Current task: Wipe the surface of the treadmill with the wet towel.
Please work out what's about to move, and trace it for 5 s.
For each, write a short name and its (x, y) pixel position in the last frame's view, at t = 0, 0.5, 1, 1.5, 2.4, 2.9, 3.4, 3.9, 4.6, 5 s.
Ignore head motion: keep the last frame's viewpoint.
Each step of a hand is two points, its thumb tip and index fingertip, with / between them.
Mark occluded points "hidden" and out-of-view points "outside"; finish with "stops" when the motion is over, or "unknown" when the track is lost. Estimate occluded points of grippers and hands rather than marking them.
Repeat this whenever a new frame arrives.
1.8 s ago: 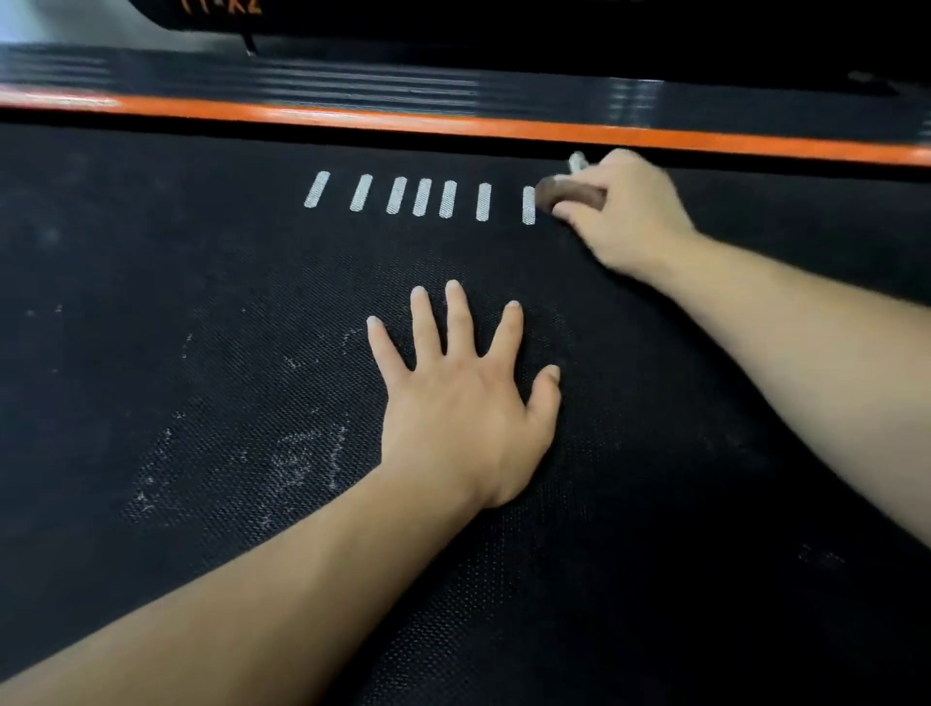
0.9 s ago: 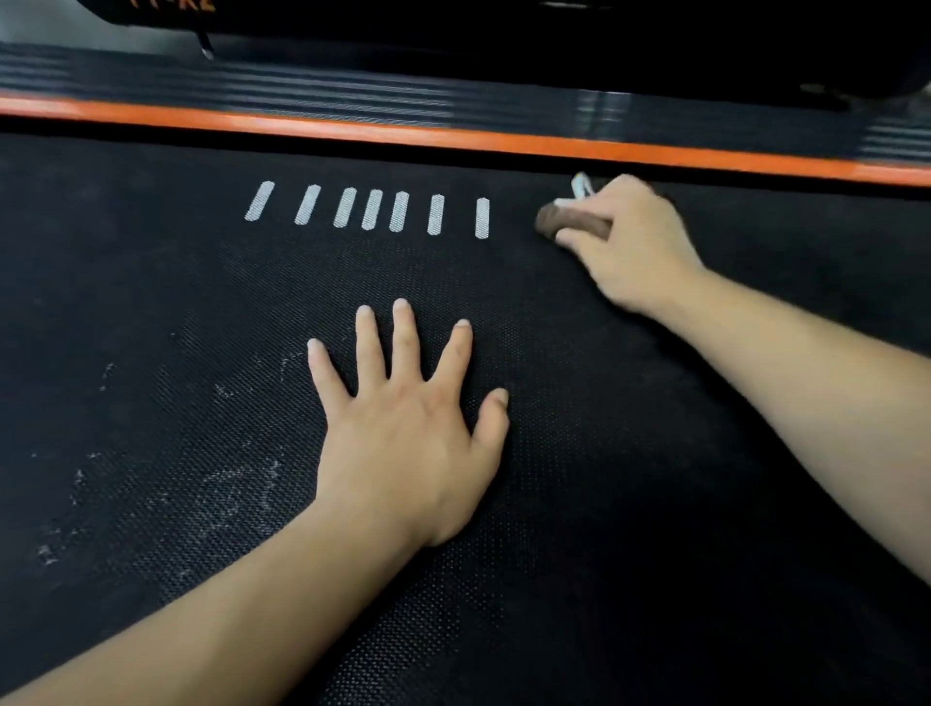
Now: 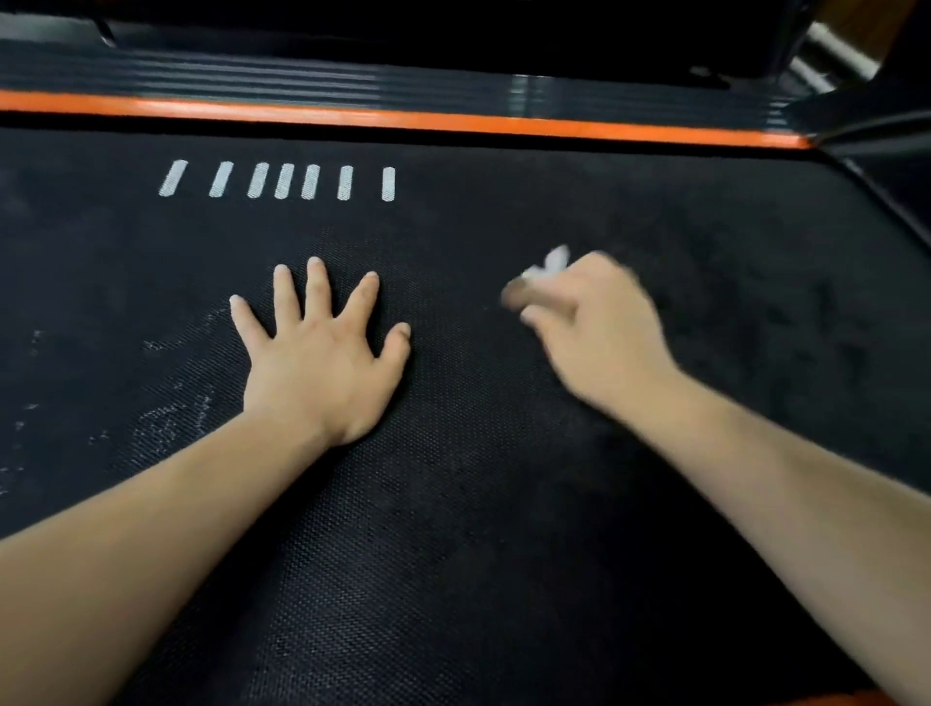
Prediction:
folded brown towel with white tag: (543, 297) (593, 440) (650, 351) (617, 310) (545, 208) (545, 152) (600, 170) (649, 264) (748, 358) (770, 416)
left hand: (402, 323)/(366, 272) (403, 324)/(379, 289) (509, 352)/(476, 293) (515, 348)/(472, 289) (517, 348)/(476, 284) (516, 346)/(476, 280) (513, 347)/(473, 284) (512, 351)/(470, 290) (517, 353)/(469, 294) (549, 346)/(542, 297)
right hand: (525, 307)/(514, 290) (574, 455)/(548, 421) (634, 357)/(621, 336) (596, 327)/(578, 307) (532, 215)/(527, 204) (533, 167)/(538, 154) (585, 178)/(590, 167) (636, 273)/(624, 262) (726, 364)/(708, 338) (743, 427)/(727, 399)

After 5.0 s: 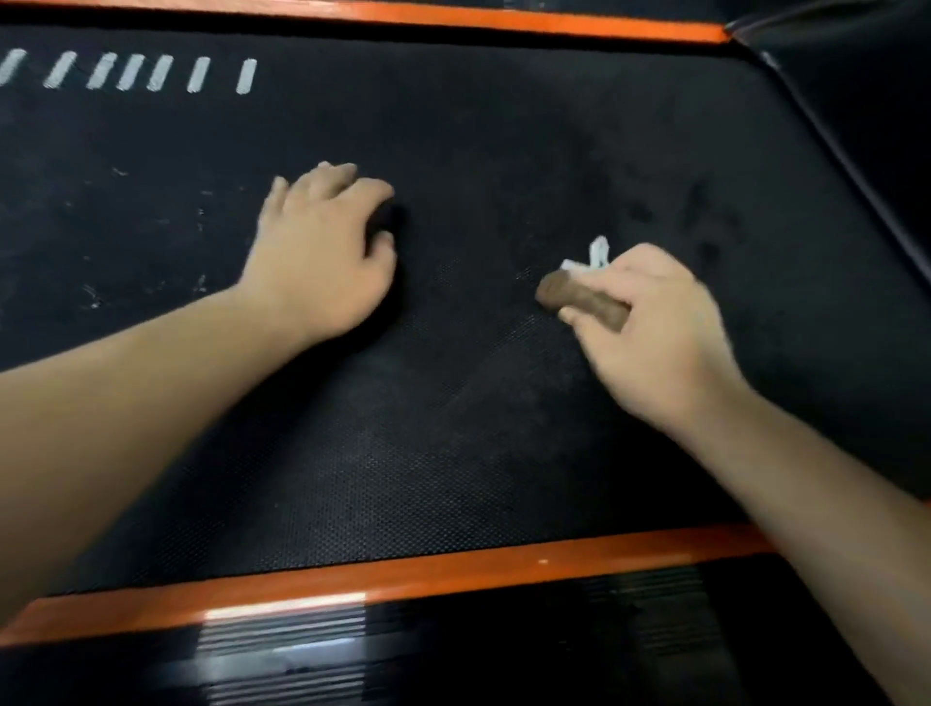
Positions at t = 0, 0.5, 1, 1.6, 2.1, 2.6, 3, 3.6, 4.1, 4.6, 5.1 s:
folded brown towel with white tag: (586, 301) (621, 325) (646, 199) (640, 146) (547, 154) (592, 63) (549, 48) (619, 38) (633, 61) (630, 132) (681, 190)
left hand: (379, 237)/(380, 189) (488, 234)/(463, 182) (488, 236)/(463, 184) (491, 236)/(465, 186) (490, 232)/(464, 181) (492, 232)/(466, 177) (491, 231)/(466, 174) (493, 232)/(468, 173) (492, 231)/(467, 175) (491, 232)/(465, 181) (490, 237)/(465, 187)
right hand: (562, 314)/(548, 286) (600, 340)/(589, 305) (629, 199)/(637, 178) (625, 144)/(626, 136) (531, 168)/(522, 155) (584, 64)/(593, 60) (536, 55)/(548, 53) (606, 47)/(631, 41) (615, 71)/(625, 75) (616, 143)/(616, 124) (667, 192)/(663, 186)

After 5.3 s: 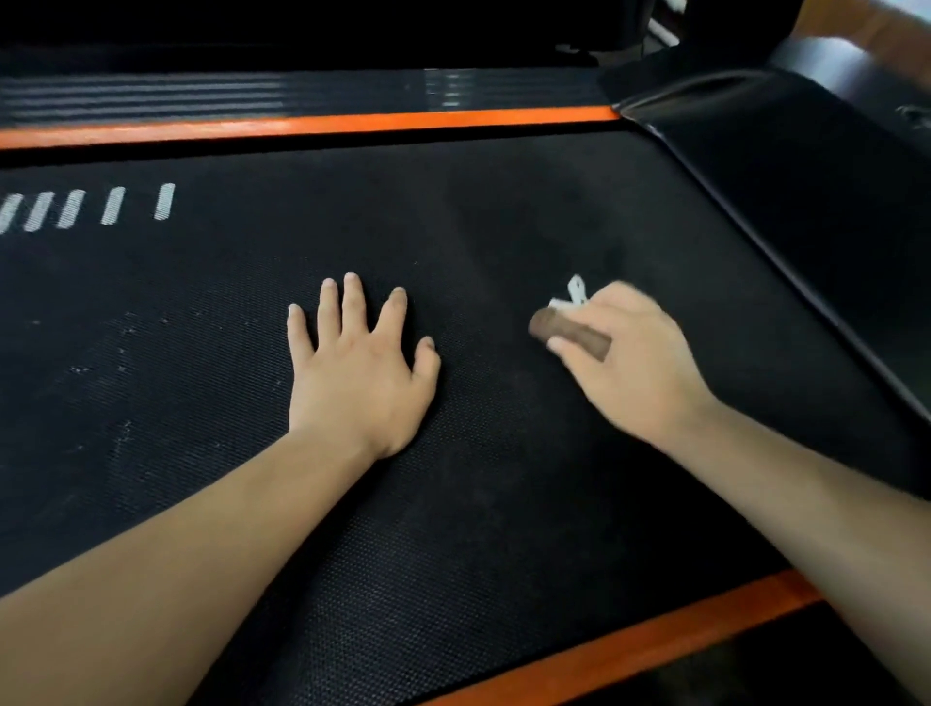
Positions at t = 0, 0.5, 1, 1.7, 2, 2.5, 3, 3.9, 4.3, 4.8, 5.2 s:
folded brown towel with white tag: (572, 333) (660, 338) (680, 360) (621, 293) (627, 238) (598, 210) (558, 177) (615, 129) (640, 138) (629, 159) (616, 169)
left hand: (425, 337)/(395, 286) (420, 334)/(393, 291) (498, 327)/(470, 280) (509, 327)/(479, 277) (509, 327)/(479, 277) (513, 325)/(480, 275) (514, 325)/(481, 272) (507, 331)/(475, 291) stops
right hand: (556, 341)/(550, 322) (637, 339)/(640, 328) (667, 366)/(666, 346) (607, 298)/(602, 275) (616, 242)/(614, 227) (583, 217)/(583, 206) (546, 183)/(548, 176) (609, 131)/(623, 130) (630, 146)/(640, 144) (622, 166)/(630, 159) (604, 179)/(607, 171)

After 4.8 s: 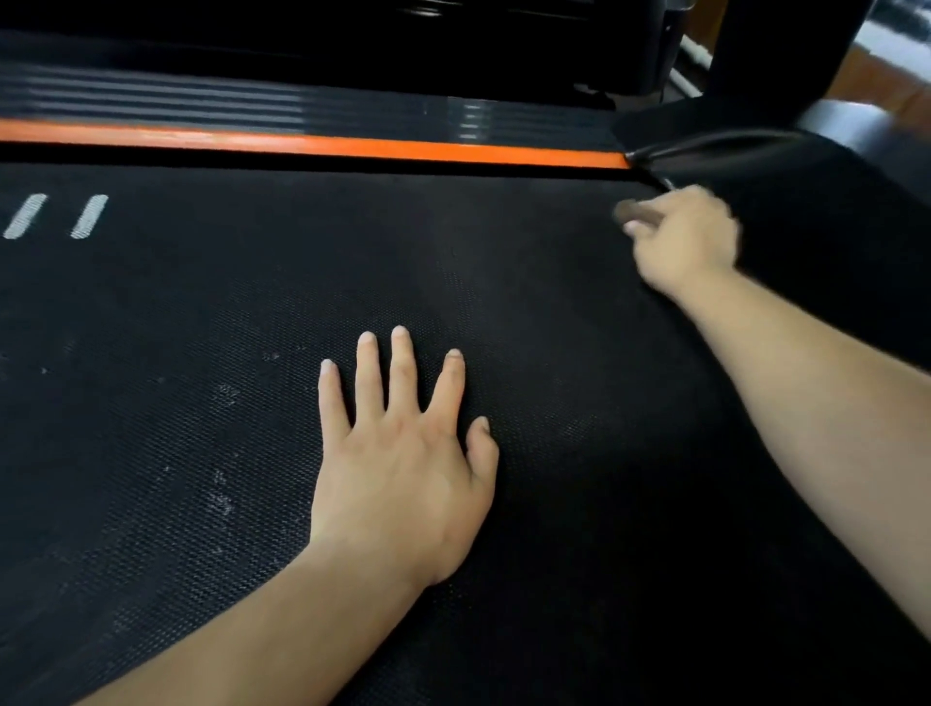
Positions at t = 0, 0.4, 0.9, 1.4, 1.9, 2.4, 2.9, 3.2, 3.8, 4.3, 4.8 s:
folded brown towel with white tag: (640, 215) (625, 227) (698, 244) (680, 283) (690, 342) (746, 344) (745, 420) (788, 404) (840, 453) (868, 547) (885, 572)
left hand: (478, 419)/(445, 356) (479, 418)/(447, 355) (485, 415)/(452, 339) (484, 418)/(449, 344) (480, 416)/(449, 344) (477, 416)/(447, 348) (477, 416)/(447, 347) (477, 418)/(447, 349) (476, 416)/(444, 349) (464, 536)/(459, 458) (461, 605)/(446, 487)
right hand: (632, 224)/(642, 215) (611, 236)/(614, 226) (682, 249)/(693, 247) (669, 287)/(674, 270) (677, 346)/(674, 319) (739, 348)/(753, 326) (731, 415)/(725, 410) (779, 409)/(787, 397) (832, 461)/(823, 440) (848, 559)/(849, 533) (862, 587)/(865, 550)

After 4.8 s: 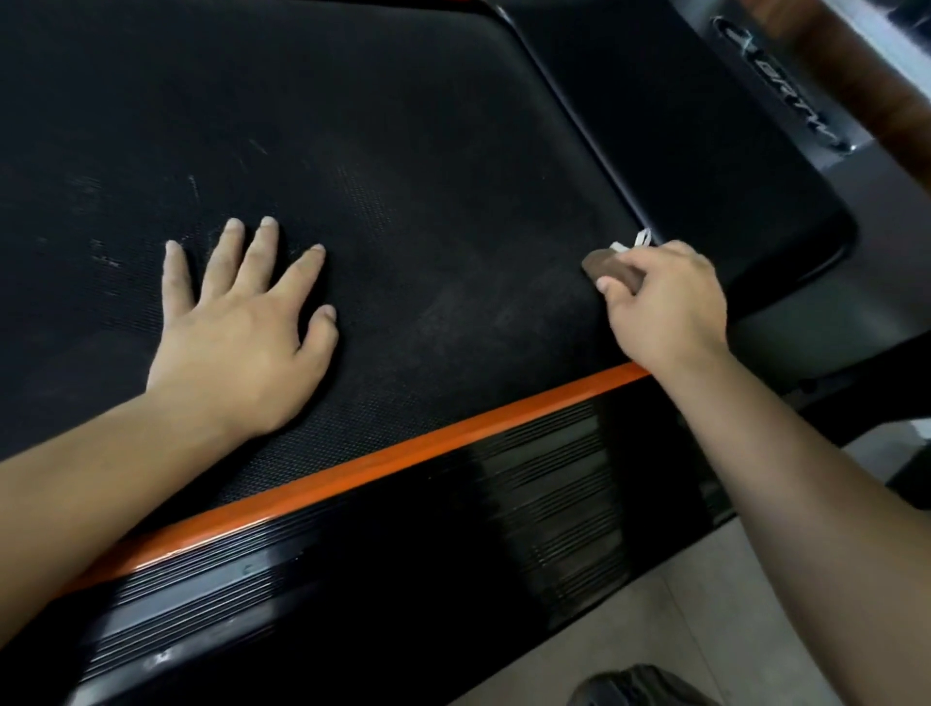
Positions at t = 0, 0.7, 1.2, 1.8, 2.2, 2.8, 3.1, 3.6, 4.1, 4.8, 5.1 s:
folded brown towel with white tag: (615, 269) (549, 243) (491, 289) (287, 386) (276, 374) outside outside hidden hidden hidden hidden
left hand: (325, 306)/(310, 249) (233, 334)/(226, 268) (182, 360)/(164, 286) (155, 360)/(140, 283) outside outside outside unknown
right hand: (601, 280)/(608, 262) (534, 249)/(545, 227) (476, 293)/(480, 270) (251, 395)/(282, 387) (252, 376)/(286, 379) outside outside unknown

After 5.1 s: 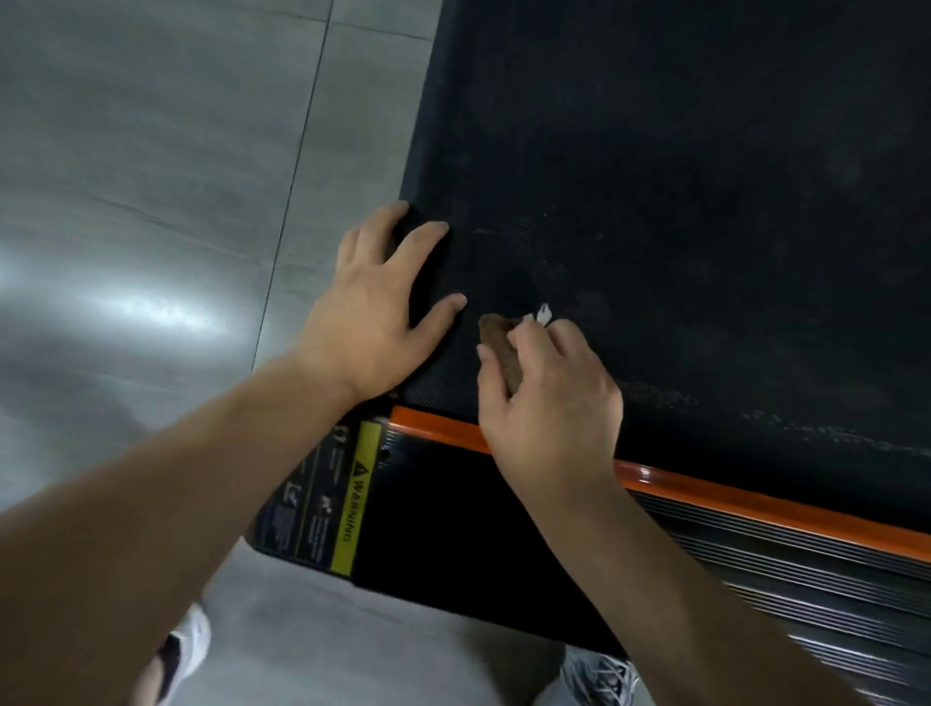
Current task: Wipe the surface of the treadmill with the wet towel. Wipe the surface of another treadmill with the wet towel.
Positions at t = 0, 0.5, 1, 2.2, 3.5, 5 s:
folded brown towel with white tag: (503, 349) (335, 306) outside outside outside outside
left hand: (457, 297)/(439, 229) (186, 220)/(215, 202) outside outside outside outside
right hand: (487, 347)/(509, 355) (318, 305)/(348, 299) outside unknown

